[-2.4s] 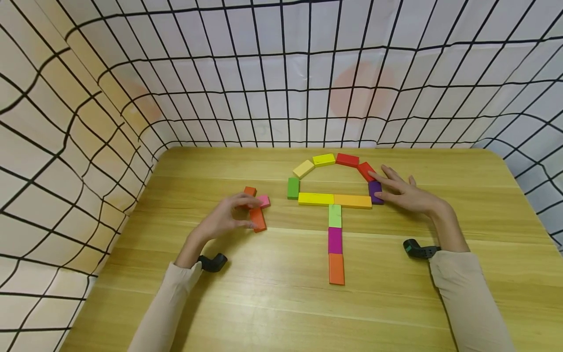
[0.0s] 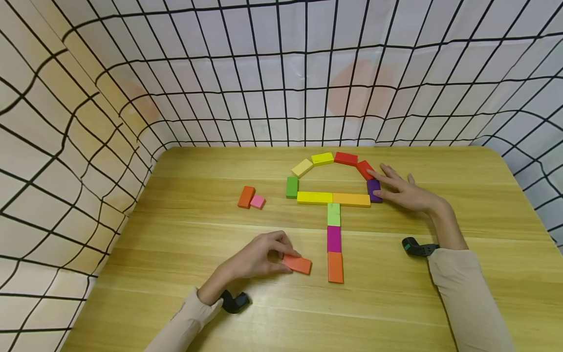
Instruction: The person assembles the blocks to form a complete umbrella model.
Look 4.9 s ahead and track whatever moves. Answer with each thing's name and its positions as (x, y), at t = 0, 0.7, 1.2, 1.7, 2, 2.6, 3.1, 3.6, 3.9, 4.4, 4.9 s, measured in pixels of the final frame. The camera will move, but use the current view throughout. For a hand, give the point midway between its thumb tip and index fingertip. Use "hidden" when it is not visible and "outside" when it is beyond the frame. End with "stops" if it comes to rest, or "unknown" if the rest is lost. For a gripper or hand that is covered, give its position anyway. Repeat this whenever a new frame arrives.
orange rectangular block: (297, 264) (301, 277) (303, 281) (313, 298) (313, 300) (318, 296) stops
left hand: (300, 266) (307, 279) (309, 284) (318, 301) (318, 304) (323, 299) (323, 297) (324, 296) (323, 291) (276, 203) (254, 197)

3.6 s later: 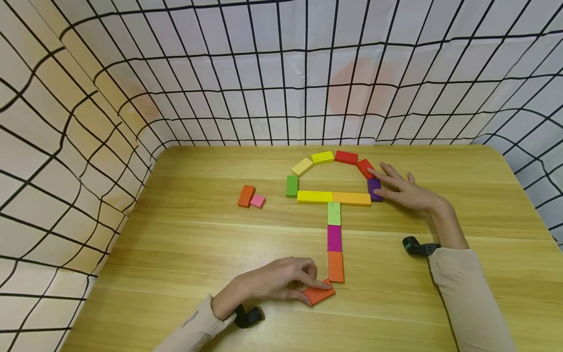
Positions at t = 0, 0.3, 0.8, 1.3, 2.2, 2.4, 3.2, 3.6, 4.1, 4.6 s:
orange rectangular block: (246, 196) (246, 196) (246, 196) (247, 196) (248, 213) (259, 229) (278, 262) (288, 277) (292, 282) (291, 281)
left hand: (324, 296) (323, 291) (276, 202) (254, 196) (254, 214) (265, 229) (287, 264) (297, 280) stops

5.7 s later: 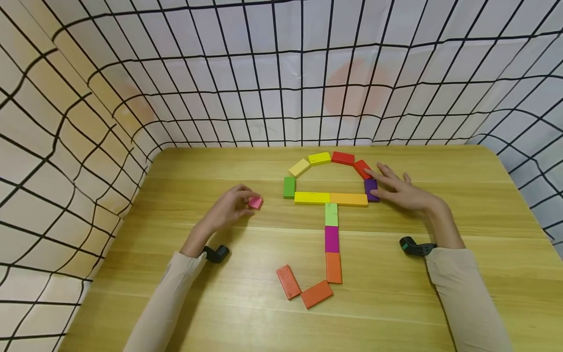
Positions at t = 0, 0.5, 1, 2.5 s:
small pink square block: (255, 202) (266, 226) (277, 256) hidden
left hand: (261, 205) (273, 229) (283, 258) unknown

